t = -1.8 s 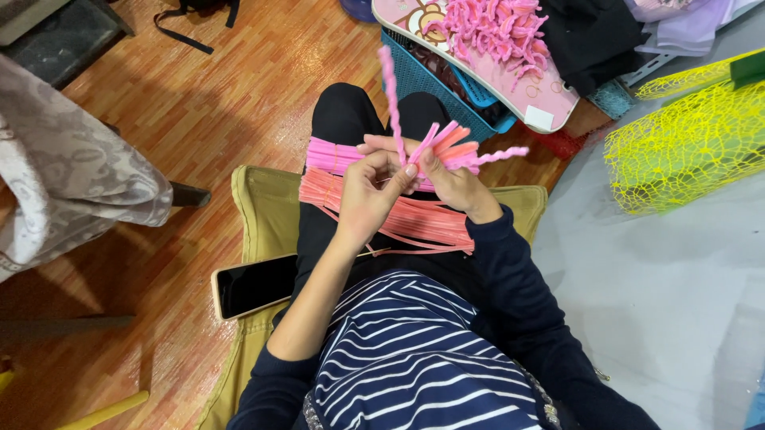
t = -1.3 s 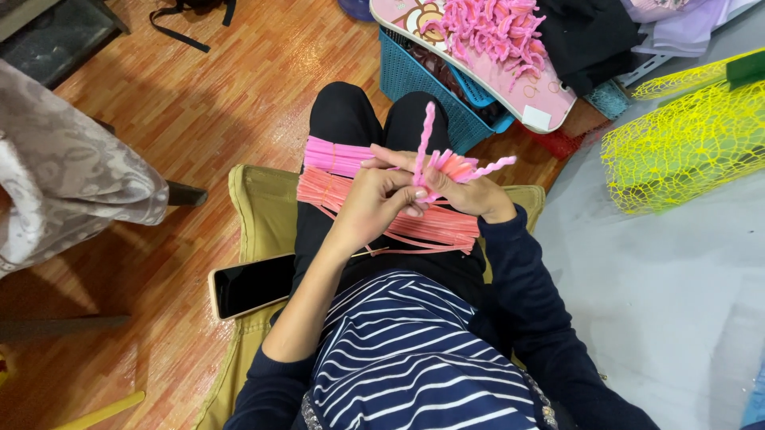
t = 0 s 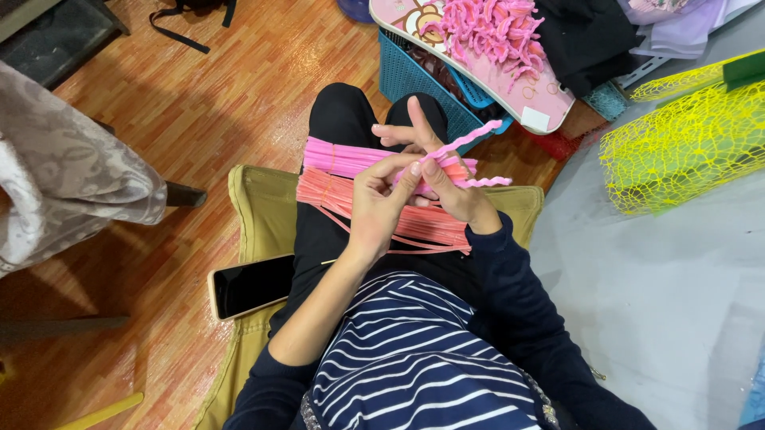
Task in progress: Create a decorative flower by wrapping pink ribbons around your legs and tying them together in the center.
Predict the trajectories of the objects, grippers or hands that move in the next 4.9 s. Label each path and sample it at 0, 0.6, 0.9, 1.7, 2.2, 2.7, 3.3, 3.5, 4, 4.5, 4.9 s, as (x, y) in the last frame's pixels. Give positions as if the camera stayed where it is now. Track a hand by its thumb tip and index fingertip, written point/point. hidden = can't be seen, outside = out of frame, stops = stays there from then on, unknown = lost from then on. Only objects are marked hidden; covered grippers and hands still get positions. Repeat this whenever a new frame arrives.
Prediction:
pink and coral pipe cleaner petal: (445, 168) (448, 172) (446, 170) (449, 167) (453, 174) (447, 171) (455, 164) (455, 164) (452, 169) (463, 156) (462, 162)
left hand: (421, 164)/(429, 157) (428, 168)/(435, 168) (424, 167)/(430, 168) (425, 173)/(430, 187) (425, 170)/(431, 171) (429, 181)/(437, 196) (440, 195)/(424, 180) (425, 186)/(416, 183) (421, 182)/(412, 194) (428, 171)/(434, 179) (430, 168)/(438, 166)
right hand: (424, 163)/(409, 99) (422, 171)/(384, 121) (426, 161)/(379, 124) (460, 134)/(404, 114) (436, 166)/(395, 118) (453, 146)/(393, 121) (467, 124)/(403, 114) (464, 125)/(403, 114) (453, 138)/(392, 122) (429, 181)/(403, 115) (437, 162)/(392, 130)

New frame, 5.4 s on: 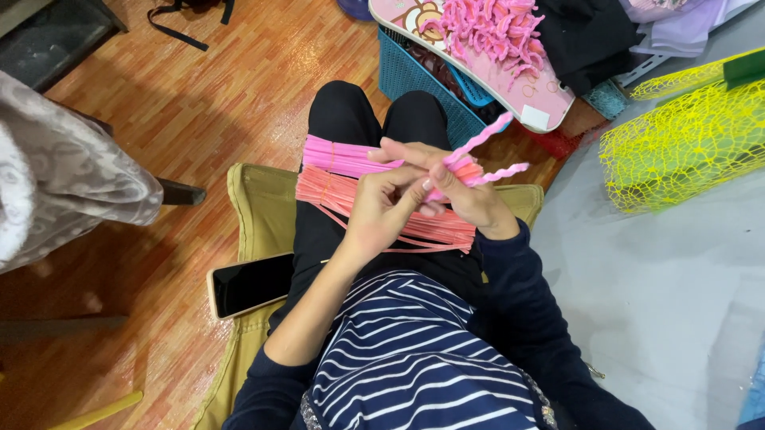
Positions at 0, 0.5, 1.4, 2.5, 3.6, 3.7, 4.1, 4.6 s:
pink and coral pipe cleaner petal: (461, 170) (457, 176) (458, 169) (459, 168) (405, 166) (403, 165) (399, 167) (393, 168)
left hand: (438, 182)/(447, 182) (433, 180)/(447, 184) (423, 181)/(425, 191) (432, 174)/(437, 177) (399, 159)/(394, 170) (394, 157)/(389, 168) (409, 155)/(408, 152) (402, 158)/(400, 157)
right hand: (429, 165)/(380, 143) (429, 178)/(383, 140) (444, 152)/(381, 128) (440, 165)/(384, 128) (426, 155)/(409, 123) (429, 151)/(416, 135) (428, 151)/(424, 150) (425, 158)/(417, 146)

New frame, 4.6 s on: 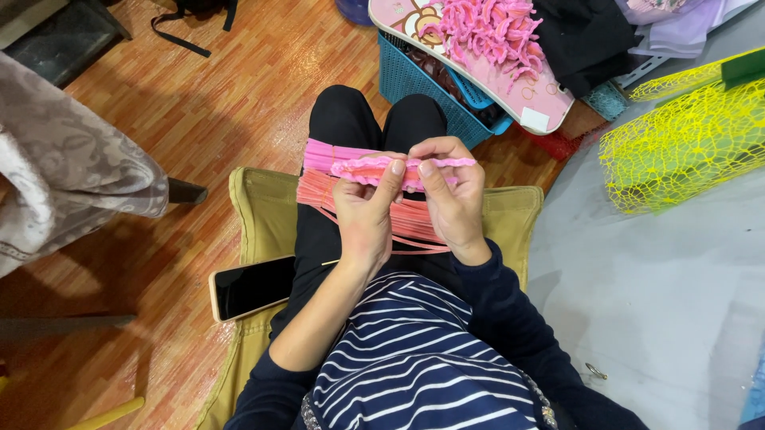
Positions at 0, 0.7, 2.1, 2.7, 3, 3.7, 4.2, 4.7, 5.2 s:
left hand: (402, 161)/(399, 159) (389, 153)/(389, 146) (411, 161)/(407, 157) (412, 165)/(407, 165) (409, 161)/(405, 156) (409, 160)/(403, 161) (407, 162)/(401, 157) (402, 159)/(395, 151) (401, 157)/(397, 150)
right hand: (424, 160)/(416, 149) (397, 176)/(410, 149) (424, 151)/(415, 156) (426, 150)/(421, 151) (412, 161)/(421, 150) (411, 165)/(421, 153) (430, 152)/(419, 153) (407, 171)/(412, 149) (403, 168)/(408, 153)

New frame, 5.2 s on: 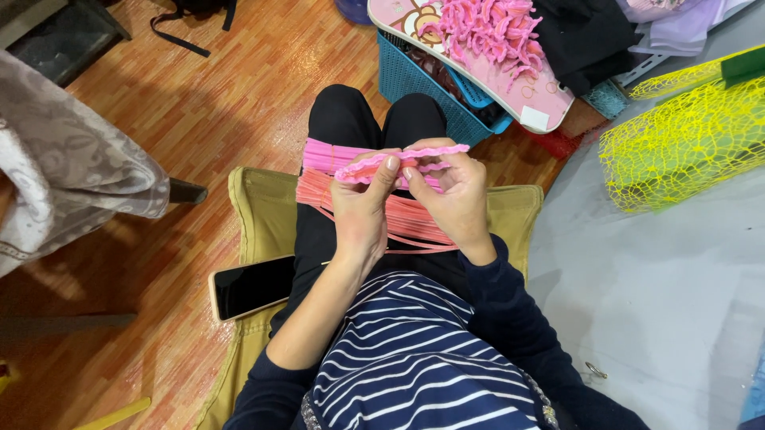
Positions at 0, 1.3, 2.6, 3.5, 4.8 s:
pink and coral pipe cleaner petal: (385, 166) (389, 169) (378, 171) (378, 167) (367, 163)
left hand: (400, 156)/(396, 149) (406, 158)/(403, 155) (406, 161)/(402, 156) (408, 159)/(404, 158) (388, 147)/(387, 161)
right hand: (403, 168)/(407, 153) (414, 160)/(413, 154) (397, 158)/(414, 139) (401, 150)/(420, 138) (386, 173)/(377, 165)

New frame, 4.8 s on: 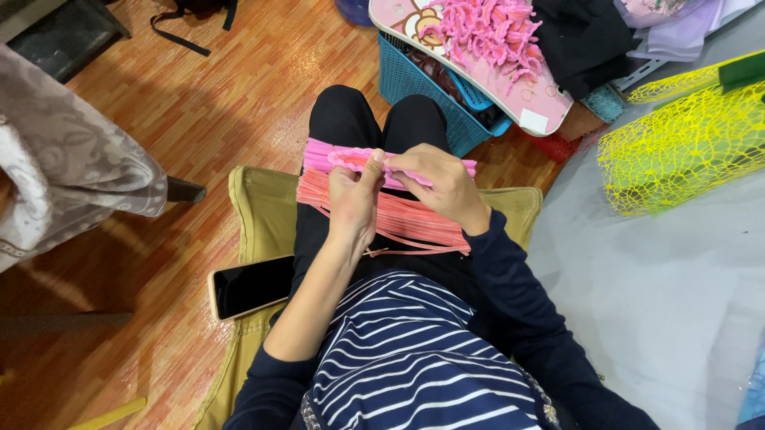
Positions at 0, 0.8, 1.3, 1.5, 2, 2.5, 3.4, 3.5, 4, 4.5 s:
pink and coral pipe cleaner petal: (368, 161) (367, 170) (374, 169) (375, 148) (352, 135) (385, 135) (435, 149) (432, 148) (421, 159) (417, 154)
left hand: (389, 145)/(389, 160) (397, 153)/(386, 167) (407, 158)/(397, 163) (404, 154)/(406, 146) (370, 144)/(375, 135) (396, 155)/(384, 130) (421, 179)/(417, 188) (420, 175)/(417, 187) (414, 180)/(403, 190) (407, 177)/(400, 187)
right hand: (387, 171)/(379, 163) (391, 164)/(396, 161) (391, 167)/(397, 164) (392, 161)/(395, 154) (382, 179)/(380, 184) (390, 188)/(386, 166) (405, 157)/(405, 155) (407, 154)/(401, 154) (426, 138)/(433, 148) (426, 127)/(425, 143)

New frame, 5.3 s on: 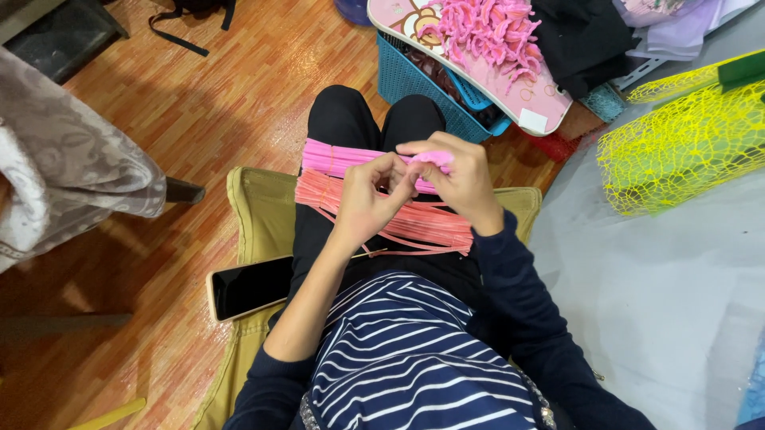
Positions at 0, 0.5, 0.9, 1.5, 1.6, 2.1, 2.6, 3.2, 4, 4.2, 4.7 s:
pink and coral pipe cleaner petal: (430, 160) (420, 169) (421, 165) (410, 160) (412, 162) (408, 165) (408, 166) (408, 161) (402, 173) (404, 167) (403, 165)
left hand: (420, 172)/(414, 186) (405, 170)/(405, 179) (408, 170)/(405, 178) (400, 169)/(392, 179) (407, 172)/(398, 182) (406, 171)/(395, 184) (408, 183)/(398, 190) (406, 181)/(397, 188) (396, 171)/(394, 179) (393, 169)/(391, 178) (393, 167)/(388, 177)
right hand: (405, 159)/(398, 149) (409, 148)/(392, 156) (412, 151)/(396, 152) (406, 151)/(393, 150) (414, 150)/(397, 150) (411, 152)/(405, 147) (418, 158)/(395, 148) (415, 141)/(407, 150) (396, 161)/(384, 159) (405, 161)/(383, 157) (388, 159)/(383, 151)

